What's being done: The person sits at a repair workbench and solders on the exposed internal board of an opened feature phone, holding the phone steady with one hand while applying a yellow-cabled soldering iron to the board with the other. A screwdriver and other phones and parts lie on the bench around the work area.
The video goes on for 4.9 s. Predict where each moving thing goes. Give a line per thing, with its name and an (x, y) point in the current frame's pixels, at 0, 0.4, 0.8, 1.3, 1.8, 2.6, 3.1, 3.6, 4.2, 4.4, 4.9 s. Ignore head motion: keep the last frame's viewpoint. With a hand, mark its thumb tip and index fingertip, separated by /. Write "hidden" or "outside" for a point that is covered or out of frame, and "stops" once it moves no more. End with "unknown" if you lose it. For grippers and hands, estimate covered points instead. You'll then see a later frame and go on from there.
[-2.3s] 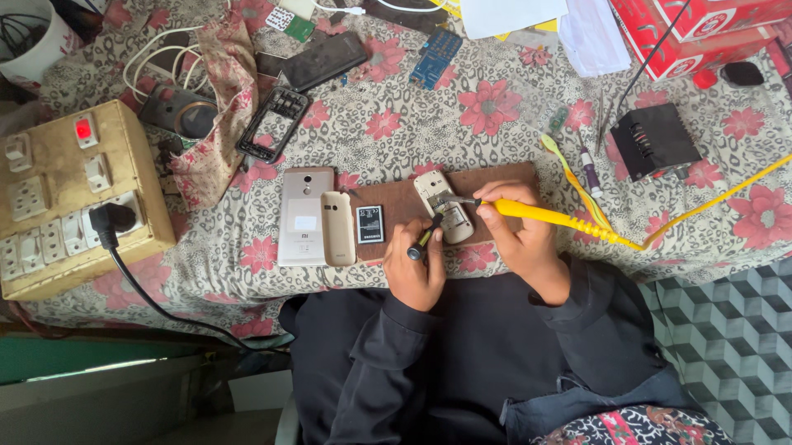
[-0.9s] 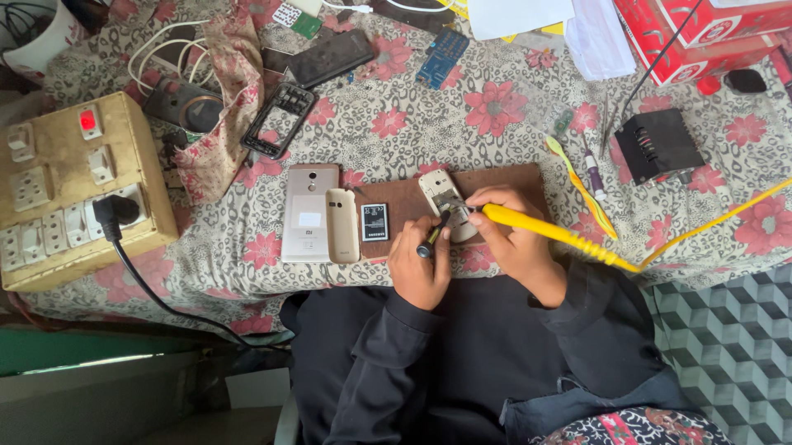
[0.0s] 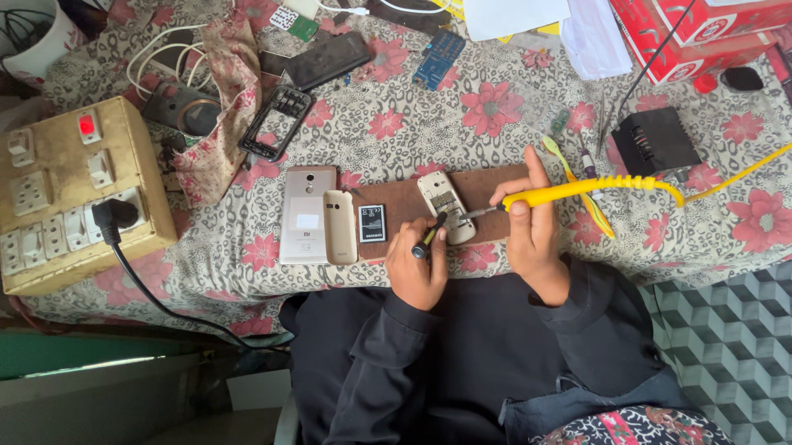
yellow soldering iron: (540, 195) (533, 185) (529, 183) (532, 180) (534, 181) (534, 178) (533, 174) (526, 173) stops
right hand: (517, 202)/(530, 153) (502, 199)/(584, 157) (501, 202)/(579, 159) (505, 195)/(583, 154) (504, 194)/(561, 155) (510, 190)/(583, 150) (510, 186)/(566, 139) (506, 187)/(552, 140) (509, 187)/(558, 141) (507, 188)/(579, 142) (507, 192)/(590, 151)

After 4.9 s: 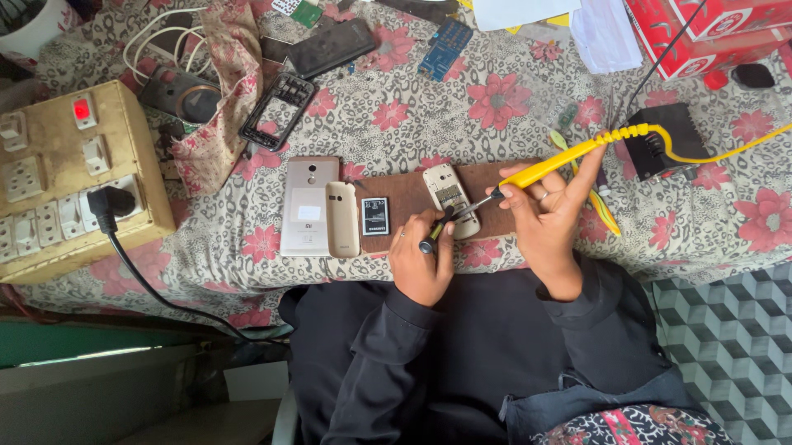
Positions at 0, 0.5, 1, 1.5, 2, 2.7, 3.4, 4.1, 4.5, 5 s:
yellow soldering iron: (533, 173) (534, 170) (534, 168) (533, 168) (533, 167) (535, 166) (535, 168) (533, 187) stops
right hand: (512, 187)/(598, 147) (511, 185)/(591, 138) (512, 183)/(591, 136) (511, 184)/(585, 137) (514, 182)/(590, 137) (514, 181)/(590, 136) (513, 183)/(591, 141) (502, 195)/(535, 174) stops

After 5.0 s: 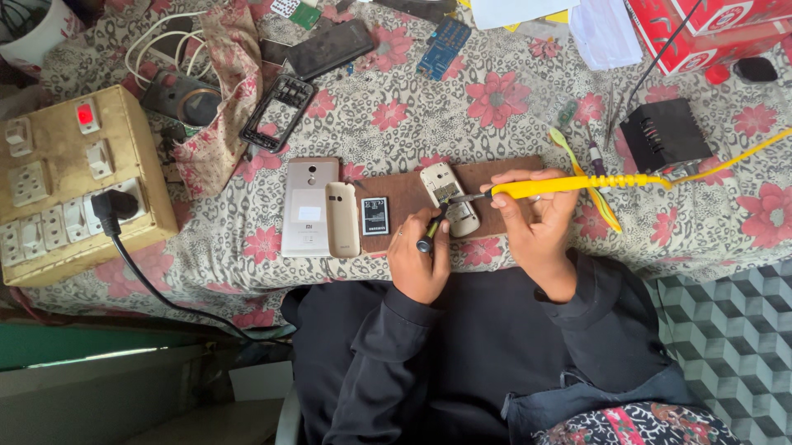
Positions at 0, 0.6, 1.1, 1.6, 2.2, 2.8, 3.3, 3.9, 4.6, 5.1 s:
right hand: (499, 197)/(531, 175) (504, 193)/(537, 172) (503, 194)/(525, 172) (502, 193)/(521, 172) (506, 189)/(527, 160) (505, 187)/(522, 161) (509, 184)/(527, 153) (508, 185)/(521, 159) (506, 191)/(514, 172) (509, 186)/(576, 144)

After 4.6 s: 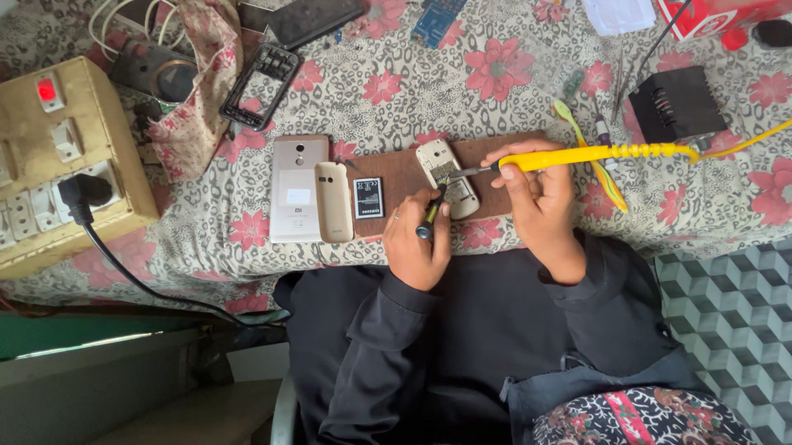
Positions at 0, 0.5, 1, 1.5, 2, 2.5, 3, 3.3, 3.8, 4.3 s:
yellow soldering iron: (538, 159) (539, 157) (534, 167) (532, 168) (536, 164) (532, 165) (524, 172) (523, 174) (536, 172) (541, 172)
left hand: (443, 208)/(435, 197) (443, 205)/(435, 194) (440, 205)/(433, 195) (440, 206)/(433, 194) (429, 201)/(421, 191) stops
right hand: (507, 169)/(515, 149) (510, 164)/(583, 118) (501, 174)/(547, 142) (499, 174)/(542, 148) (503, 171)/(546, 146) (500, 171)/(540, 146) (491, 178)/(530, 157) (491, 181)/(530, 160) (504, 178)/(543, 150) (507, 178)/(549, 153)

